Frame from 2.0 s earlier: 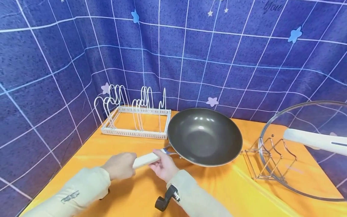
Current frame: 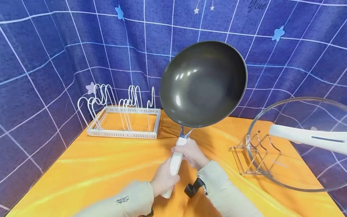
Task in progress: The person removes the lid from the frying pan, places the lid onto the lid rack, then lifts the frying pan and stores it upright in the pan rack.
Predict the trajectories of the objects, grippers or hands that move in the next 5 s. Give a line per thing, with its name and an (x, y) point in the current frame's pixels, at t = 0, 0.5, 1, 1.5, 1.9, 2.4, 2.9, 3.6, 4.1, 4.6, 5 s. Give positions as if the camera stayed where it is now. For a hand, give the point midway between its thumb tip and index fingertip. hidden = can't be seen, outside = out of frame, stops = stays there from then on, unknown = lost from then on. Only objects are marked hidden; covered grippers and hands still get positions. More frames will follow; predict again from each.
white frying pan with dark interior: (202, 87) (203, 82) (197, 86) (180, 69) (178, 62) (175, 60) (173, 57) (178, 60) (181, 56) (163, 55) (166, 55)
left hand: (174, 168) (184, 167) (186, 142) (189, 127) (190, 118) (191, 132) (189, 128) (191, 136) (190, 132) (186, 133) (183, 134)
right hand: (169, 148) (177, 144) (180, 148) (174, 148) (179, 152) (180, 155) (178, 162) (178, 163) (178, 160) (177, 159) (174, 163)

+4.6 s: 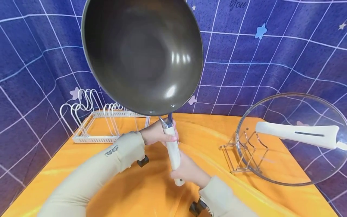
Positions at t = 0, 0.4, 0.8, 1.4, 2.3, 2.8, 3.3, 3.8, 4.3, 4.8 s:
white frying pan with dark interior: (145, 57) (148, 57) (155, 57) (159, 56) (159, 58) (144, 57) (166, 60) (162, 64) (157, 63) (146, 61)
left hand: (173, 135) (170, 136) (166, 135) (167, 134) (168, 138) (161, 137) (161, 136) (155, 134) (152, 136) (142, 137)
right hand: (166, 162) (163, 167) (154, 172) (155, 172) (158, 171) (154, 168) (148, 177) (144, 180) (144, 182) (132, 182)

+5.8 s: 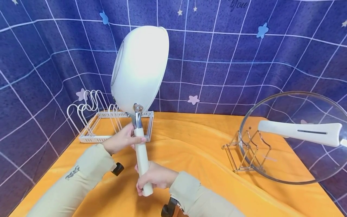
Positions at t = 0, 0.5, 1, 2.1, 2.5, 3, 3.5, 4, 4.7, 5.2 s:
white frying pan with dark interior: (140, 72) (140, 73) (142, 74) (142, 79) (139, 79) (127, 81) (136, 85) (136, 86) (137, 88) (138, 90)
left hand: (141, 137) (140, 139) (142, 141) (143, 143) (142, 142) (144, 142) stops

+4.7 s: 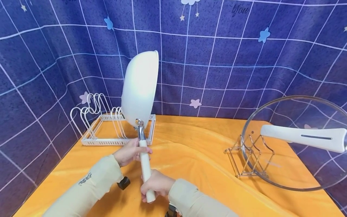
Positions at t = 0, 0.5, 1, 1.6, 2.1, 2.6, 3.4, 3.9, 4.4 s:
white frying pan with dark interior: (139, 92) (140, 93) (141, 95) (142, 99) (142, 101) (142, 102) stops
left hand: (146, 147) (146, 148) (146, 149) (146, 151) (146, 152) stops
right hand: (138, 188) (137, 190) (137, 190) (137, 192) stops

